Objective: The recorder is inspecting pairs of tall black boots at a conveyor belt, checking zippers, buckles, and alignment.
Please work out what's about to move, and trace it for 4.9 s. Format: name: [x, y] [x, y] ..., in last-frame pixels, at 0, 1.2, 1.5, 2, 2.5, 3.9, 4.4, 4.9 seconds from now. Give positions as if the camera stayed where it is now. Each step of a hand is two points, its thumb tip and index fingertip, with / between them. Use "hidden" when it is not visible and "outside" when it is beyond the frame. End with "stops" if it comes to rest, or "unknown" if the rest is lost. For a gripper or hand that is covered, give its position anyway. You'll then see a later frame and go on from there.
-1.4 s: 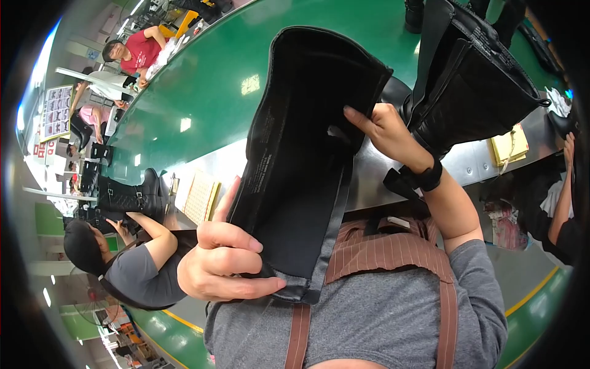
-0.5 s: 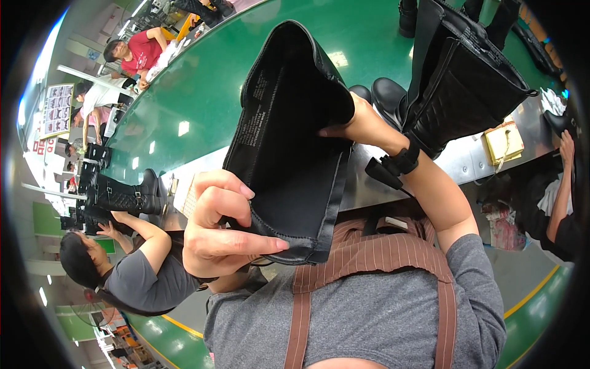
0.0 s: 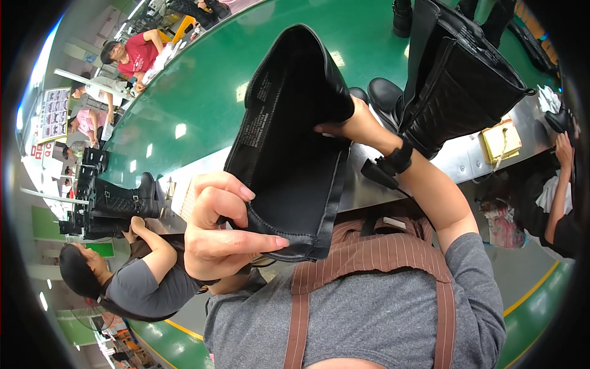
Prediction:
tall black quilted boot with buckles: [295, 149] [281, 107] [270, 112] [277, 113] [254, 118] [259, 118] [258, 123] [252, 126]
left hand: [272, 256]/[283, 242] [257, 120]/[167, 114] [312, 152]/[294, 137] [318, 170]/[302, 150] [318, 162]/[304, 145] [318, 166]/[297, 146] [307, 170]/[287, 159] [310, 190]/[298, 197]
right hand: [324, 129]/[326, 111] [318, 107]/[311, 99] [331, 147]/[333, 141] [324, 156]/[329, 165] [285, 99]/[298, 128] [278, 85]/[294, 121] [402, 184]/[411, 190] [409, 154]/[420, 132]

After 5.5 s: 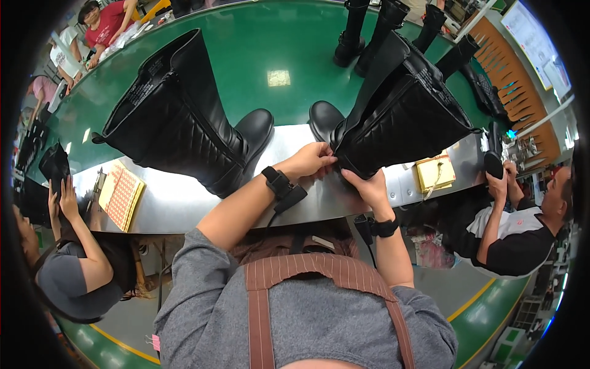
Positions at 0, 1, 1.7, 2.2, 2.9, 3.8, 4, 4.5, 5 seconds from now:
tall black quilted boot with buckles: [189, 129] [189, 129] [193, 105] [207, 106] [199, 118] [233, 58] [229, 50] [234, 55] [236, 57]
tall black quilted boot with buckles: [387, 120] [388, 120] [376, 92] [322, 86] [339, 92] [309, 55] [280, 46] [294, 45] [293, 44]
left hand: [335, 160]/[329, 162] [227, 219]/[214, 216] [241, 134]/[252, 125] [243, 122]/[257, 114] [259, 146]/[266, 133] [223, 114]/[248, 107] [214, 115]/[237, 104] [220, 114]/[238, 107] [224, 116]/[237, 109]
right hand: [344, 172]/[349, 160] [344, 176]/[349, 160] [323, 122]/[315, 113] [313, 114]/[296, 110] [303, 140]/[299, 108] [319, 108]/[295, 106] [324, 109]/[301, 104] [328, 104]/[311, 101] [325, 106]/[311, 101]

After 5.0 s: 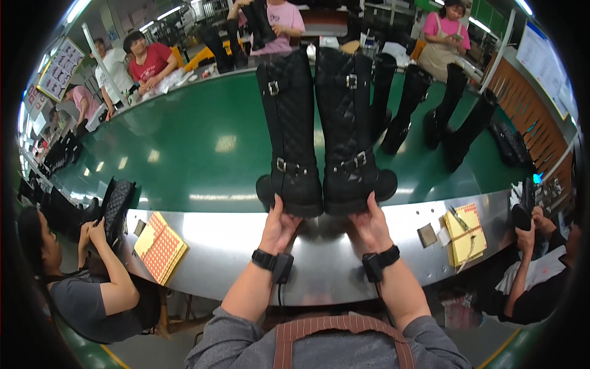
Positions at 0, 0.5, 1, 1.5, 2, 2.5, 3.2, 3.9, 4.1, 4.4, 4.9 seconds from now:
tall black quilted boot with buckles: [290, 138] [288, 134] [288, 133] [292, 134] [291, 131] [262, 147] [340, 192] [354, 170] [355, 190] [349, 186] [369, 169]
tall black quilted boot with buckles: [348, 134] [352, 132] [349, 129] [350, 130] [357, 131] [308, 155] [387, 252] [338, 223] [344, 247] [351, 254] [368, 177]
left hand: [276, 195]/[287, 187] [275, 194]/[280, 185] [275, 194]/[279, 184] [276, 193]/[283, 185] [278, 197]/[284, 187] [291, 200]/[315, 190] [318, 226]/[330, 217] [327, 231]/[328, 210] [323, 237]/[324, 216] [327, 228]/[327, 200] [353, 273]/[314, 230]
right hand: [373, 192]/[359, 185] [371, 192]/[360, 184] [373, 190]/[358, 184] [375, 188]/[360, 184] [377, 195]/[365, 188] [339, 209]/[343, 187] [362, 273]/[348, 249] [411, 268]/[449, 220] [402, 276]/[411, 238] [399, 272]/[406, 242] [366, 223]/[377, 194]

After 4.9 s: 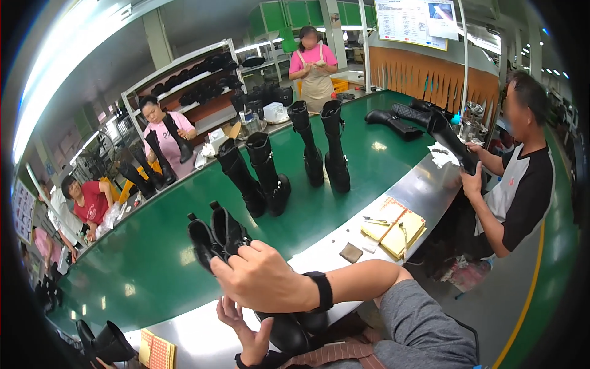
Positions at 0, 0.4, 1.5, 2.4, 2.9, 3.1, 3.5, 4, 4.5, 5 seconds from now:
tall black quilted boot with buckles: [238, 242] [233, 272] [247, 286] [200, 277] [182, 213] [184, 203] [184, 209] [189, 191] [191, 189] [170, 200]
tall black quilted boot with buckles: [210, 254] [188, 274] [177, 280] [211, 327] [157, 211] [165, 206] [165, 215] [169, 201] [174, 200] [158, 209]
left hand: [269, 316]/[222, 297] [277, 297]/[242, 282] [255, 300]/[216, 293] [180, 274]/[178, 269] [170, 209]/[168, 212] [196, 219]/[164, 216] [205, 253]/[174, 245] [204, 229]/[178, 228] [210, 220]/[205, 223] [245, 271]/[250, 269]
right hand: [229, 280]/[219, 261] [229, 321]/[200, 292] [268, 277]/[261, 269] [277, 261]/[271, 259] [277, 276]/[275, 276] [279, 277]/[277, 276] [280, 279]/[278, 277] [281, 279]/[280, 279] [282, 277]/[280, 278] [260, 274]/[258, 278]

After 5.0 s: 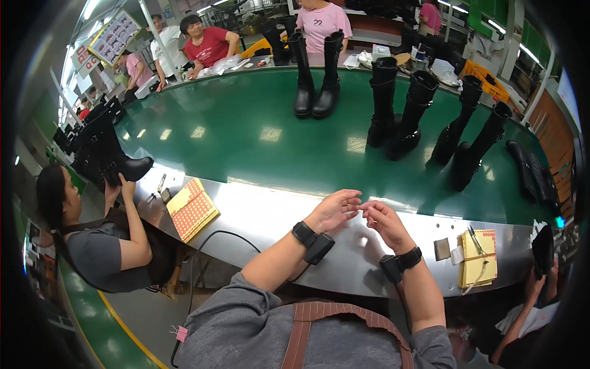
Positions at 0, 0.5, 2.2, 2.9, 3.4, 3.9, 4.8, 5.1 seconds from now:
left hand: [354, 192]/[359, 193] [357, 198]/[368, 199] [356, 200]/[362, 203] [364, 196]/[364, 201] [352, 200]/[361, 199] [343, 198]/[352, 197] [317, 241]/[322, 244] [316, 241]/[321, 243]
right hand: [369, 207]/[362, 208] [359, 203]/[350, 205] [358, 201]/[351, 205] [365, 194]/[357, 200] [350, 200]/[343, 208] [319, 366]/[296, 368] outside outside

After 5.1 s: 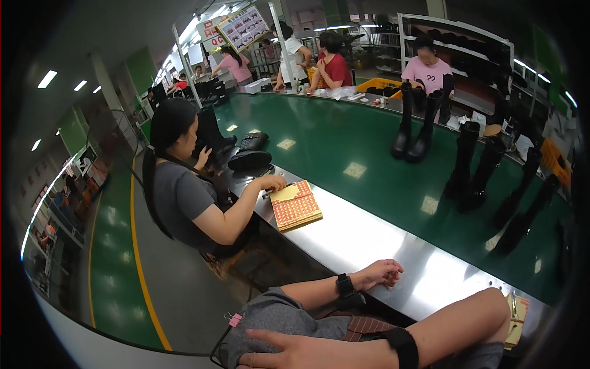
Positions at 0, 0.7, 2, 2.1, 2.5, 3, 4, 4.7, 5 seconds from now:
left hand: [397, 267]/[400, 271] [399, 270]/[401, 274] [400, 267]/[401, 271] [401, 268]/[402, 272] [385, 268]/[387, 271] [437, 231]/[445, 235] [441, 242]/[448, 248] stops
right hand: outside outside/[249, 361] outside outside outside [462, 248]/[444, 249] [441, 246]/[434, 246] stops

